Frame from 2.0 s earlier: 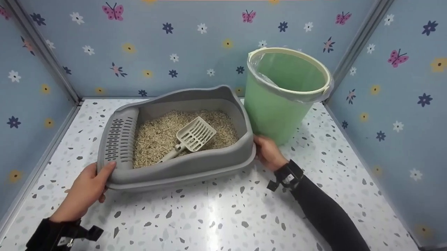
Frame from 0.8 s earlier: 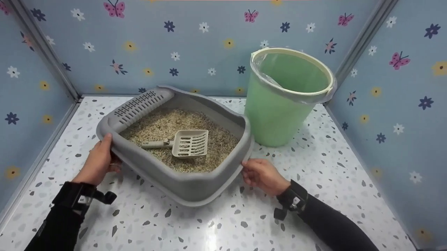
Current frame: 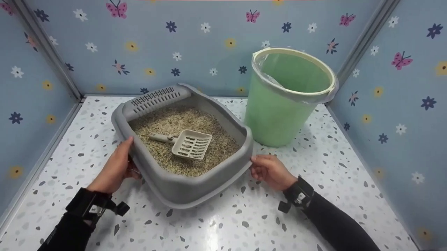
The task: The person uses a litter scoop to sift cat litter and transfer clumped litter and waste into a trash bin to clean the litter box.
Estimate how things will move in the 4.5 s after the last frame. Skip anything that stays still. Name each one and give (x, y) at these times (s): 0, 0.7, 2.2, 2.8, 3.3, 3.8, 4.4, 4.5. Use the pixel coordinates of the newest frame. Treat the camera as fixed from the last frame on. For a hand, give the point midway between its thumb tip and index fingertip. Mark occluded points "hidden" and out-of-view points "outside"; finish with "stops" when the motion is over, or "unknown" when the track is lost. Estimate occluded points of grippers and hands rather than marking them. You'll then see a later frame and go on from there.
gray plastic litter box: (183, 144) (191, 145) stops
beige slotted litter scoop: (186, 143) (186, 143) (189, 144) (192, 150) (186, 151) (182, 121) (164, 115) (162, 115)
left hand: (131, 137) (139, 126) (142, 130) stops
right hand: (246, 160) (240, 181) (173, 131) (185, 131) (195, 130) (196, 106) (178, 109) (175, 108)

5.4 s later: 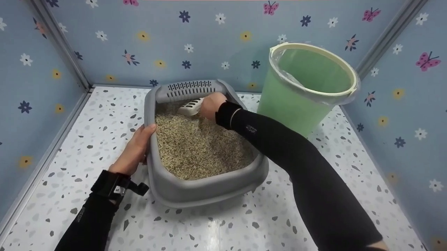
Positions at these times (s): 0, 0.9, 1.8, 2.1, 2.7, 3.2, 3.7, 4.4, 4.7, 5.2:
beige slotted litter scoop: (193, 107) (211, 119) (210, 107) (216, 111) (227, 113) (224, 116) (223, 117) (217, 109) (214, 107) (202, 117)
right hand: (207, 108) (220, 111) (218, 102) (223, 98) (232, 99) (229, 100) (227, 106) (224, 98) (219, 95) (205, 111)

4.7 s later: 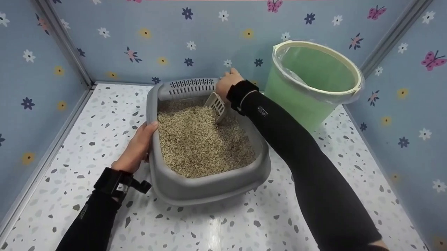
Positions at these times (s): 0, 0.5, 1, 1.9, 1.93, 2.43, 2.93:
beige slotted litter scoop: (217, 105) (204, 115) (185, 128) (182, 122) (183, 121) (192, 103) (203, 102)
right hand: (222, 93) (207, 109) (194, 124) (199, 118) (199, 118) (208, 107) (218, 110)

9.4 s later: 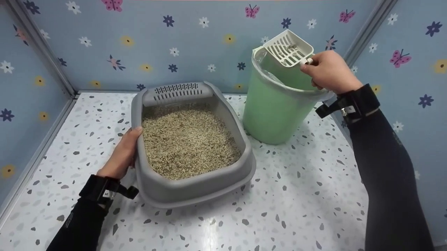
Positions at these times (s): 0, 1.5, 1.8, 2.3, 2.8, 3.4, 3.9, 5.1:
beige slotted litter scoop: (291, 52) (268, 44) (223, 73) (194, 113) (189, 131) stops
right hand: (295, 70) (282, 57) (238, 82) (209, 121) (204, 134) (201, 117) (238, 114) (235, 138)

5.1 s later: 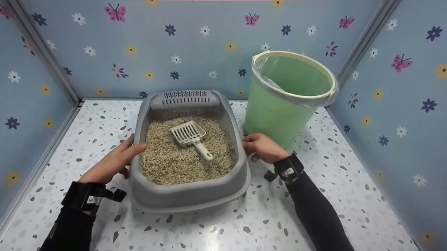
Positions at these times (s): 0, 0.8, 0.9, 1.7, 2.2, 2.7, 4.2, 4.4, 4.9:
gray plastic litter box: (189, 150) (188, 150) (187, 150) (186, 148) (173, 148) (172, 149) (177, 138) stops
left hand: (135, 135) (129, 156) (128, 154) (119, 160) (98, 143) (107, 160) (101, 139) (102, 151) (104, 146)
right hand: (236, 144) (233, 135) (233, 136) (237, 132) (225, 149) (239, 134) (246, 158) (248, 145) (242, 155)

